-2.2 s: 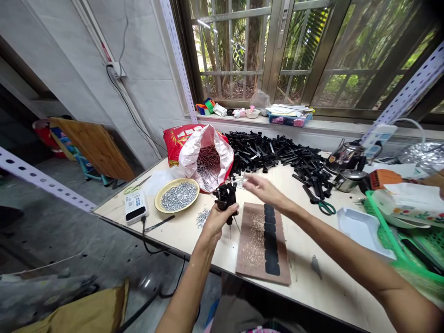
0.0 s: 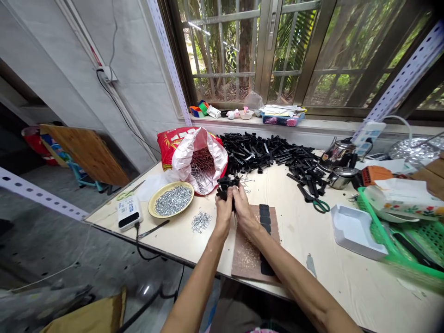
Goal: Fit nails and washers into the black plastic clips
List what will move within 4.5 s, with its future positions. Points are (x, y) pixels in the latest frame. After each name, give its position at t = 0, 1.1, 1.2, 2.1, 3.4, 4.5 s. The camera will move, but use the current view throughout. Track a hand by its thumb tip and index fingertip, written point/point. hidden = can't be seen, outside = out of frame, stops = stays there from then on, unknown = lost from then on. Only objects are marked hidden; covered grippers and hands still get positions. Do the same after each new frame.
bunch of black plastic clips with nails: (228, 187) (287, 192) (294, 196) (297, 207) stops
black plastic clip with nail: hidden hidden (210, 203) (218, 205) (238, 237) (257, 215)
right hand: (233, 187)/(231, 181) (285, 197)/(291, 187) (292, 203)/(299, 191) (282, 196)/(290, 179) (247, 254)/(235, 263) (252, 212)/(243, 207)

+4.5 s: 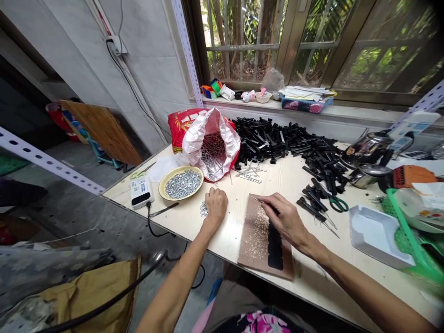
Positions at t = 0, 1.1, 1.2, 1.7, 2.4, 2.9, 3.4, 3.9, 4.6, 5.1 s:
black plastic clip with nail: (271, 209) (270, 215) (271, 215) (277, 217) (278, 217) (279, 222) (278, 221) (285, 219) (283, 220) (305, 218)
left hand: (224, 196)/(226, 198) (240, 203)/(241, 203) (240, 202)/(241, 205) (244, 205)/(244, 206) (246, 208)/(245, 209) (250, 208)/(249, 210) (254, 211)/(252, 213) (257, 210)/(254, 210) (256, 207)/(252, 205) (264, 213)/(257, 204)
right hand: (265, 205)/(256, 198) (255, 209)/(245, 204) (255, 209)/(247, 205) (257, 210)/(257, 213) (256, 211)/(258, 213) (256, 213)/(258, 215) (260, 213)/(258, 213) (265, 213)/(261, 212) (270, 216)/(267, 211) (291, 212)/(287, 211)

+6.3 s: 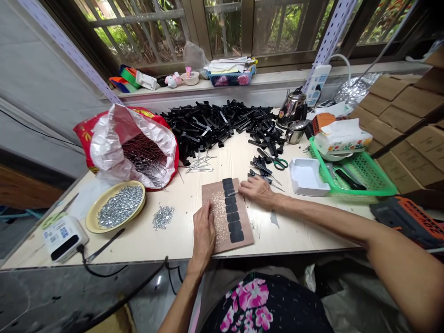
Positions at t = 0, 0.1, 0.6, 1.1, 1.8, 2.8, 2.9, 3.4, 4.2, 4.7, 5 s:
black plastic clip with nail: (254, 191) (253, 202) (255, 211) (309, 212) hidden hidden hidden hidden hidden hidden hidden
black plastic clip with nail: hidden hidden hidden hidden hidden (216, 260) (215, 254) (240, 225) (248, 218) (263, 221) (264, 221)
left hand: (211, 214)/(210, 200) (211, 215)/(211, 200) (214, 216)/(213, 202) (215, 214)/(215, 201) (212, 216)/(212, 201) (210, 239)/(227, 228) (204, 236)/(222, 222) (185, 205)/(191, 205) (205, 220)/(208, 218) (215, 220)/(217, 220) (222, 219)/(224, 218)
right hand: (241, 198)/(239, 197) (241, 201)/(238, 201) (241, 210)/(239, 208) (292, 208)/(285, 206) (290, 192)/(287, 191) (219, 224)/(224, 225) (217, 215)/(220, 215) (222, 211)/(224, 207) (223, 219)/(214, 215) (232, 221)/(231, 220) (235, 221)/(237, 222)

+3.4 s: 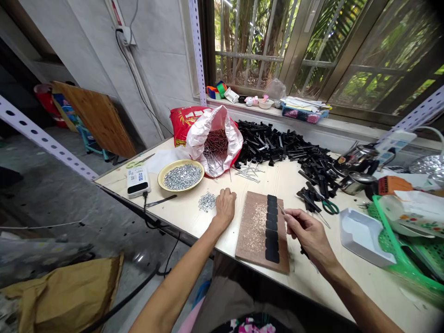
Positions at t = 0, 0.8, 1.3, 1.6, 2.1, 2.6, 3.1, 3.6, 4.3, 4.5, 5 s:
black plastic clip with nail: (300, 237) (313, 234) (328, 244) (330, 245) (328, 248) (320, 251) (319, 251) (306, 210) (306, 216) (307, 207) (307, 224)
left hand: (234, 197)/(236, 200) (275, 214)/(271, 214) (284, 219)/(279, 220) (288, 222)/(284, 223) (290, 225)/(285, 227) (290, 227)/(285, 229) (287, 227)/(281, 230) (266, 222)/(264, 211) (260, 219)/(260, 210) stops
right hand: (286, 216)/(282, 213) (287, 223)/(277, 215) (295, 228)/(291, 228) (300, 230)/(295, 232) (297, 234)/(293, 231) (294, 235)/(291, 233) (294, 237)/(286, 233) (287, 210)/(284, 211) (285, 212)/(282, 215) (287, 209)/(282, 213) (285, 218)/(281, 220)

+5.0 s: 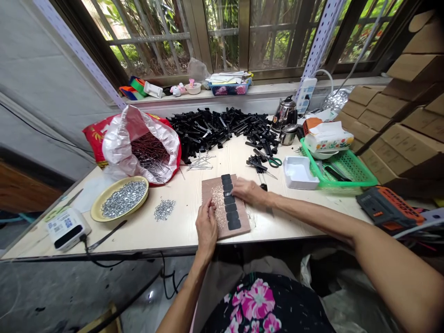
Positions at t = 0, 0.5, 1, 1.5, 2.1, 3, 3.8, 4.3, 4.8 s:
black plastic clip with nail: (252, 190) (252, 193) (255, 189) (253, 201) (257, 208) (293, 211) hidden hidden hidden
left hand: (211, 208)/(213, 198) (212, 207)/(213, 198) (212, 208)/(214, 198) (220, 206)/(222, 200) (232, 205)/(232, 205) (218, 205)/(211, 195) (215, 206)/(211, 198) (210, 211)/(210, 202) (164, 209)/(166, 207)
right hand: (232, 194)/(233, 197) (231, 196)/(233, 197) (238, 190)/(237, 194) (236, 202)/(234, 203) (242, 205)/(241, 205) (279, 215)/(277, 216) (253, 165)/(263, 163) (260, 168)/(266, 168) (273, 197)/(276, 190)

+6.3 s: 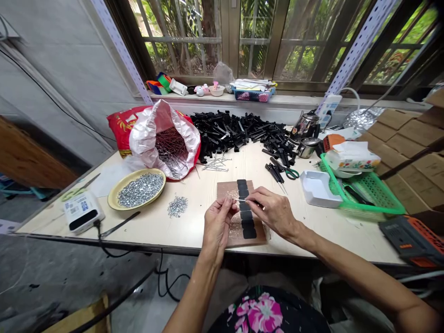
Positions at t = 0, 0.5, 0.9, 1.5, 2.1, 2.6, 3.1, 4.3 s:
left hand: (234, 199)/(231, 200) (239, 201)/(235, 201) (244, 203)/(240, 201) (244, 205)/(242, 206) (242, 203)/(239, 207) (242, 205)/(239, 208) (243, 205)/(239, 206) (242, 204)/(241, 205)
right hand: (250, 202)/(248, 202) (250, 203)/(249, 204) (254, 205)/(254, 207) (252, 207)/(253, 211) (251, 206)/(250, 209) (250, 207)/(250, 209) (250, 207)/(249, 209) (247, 206)/(250, 215)

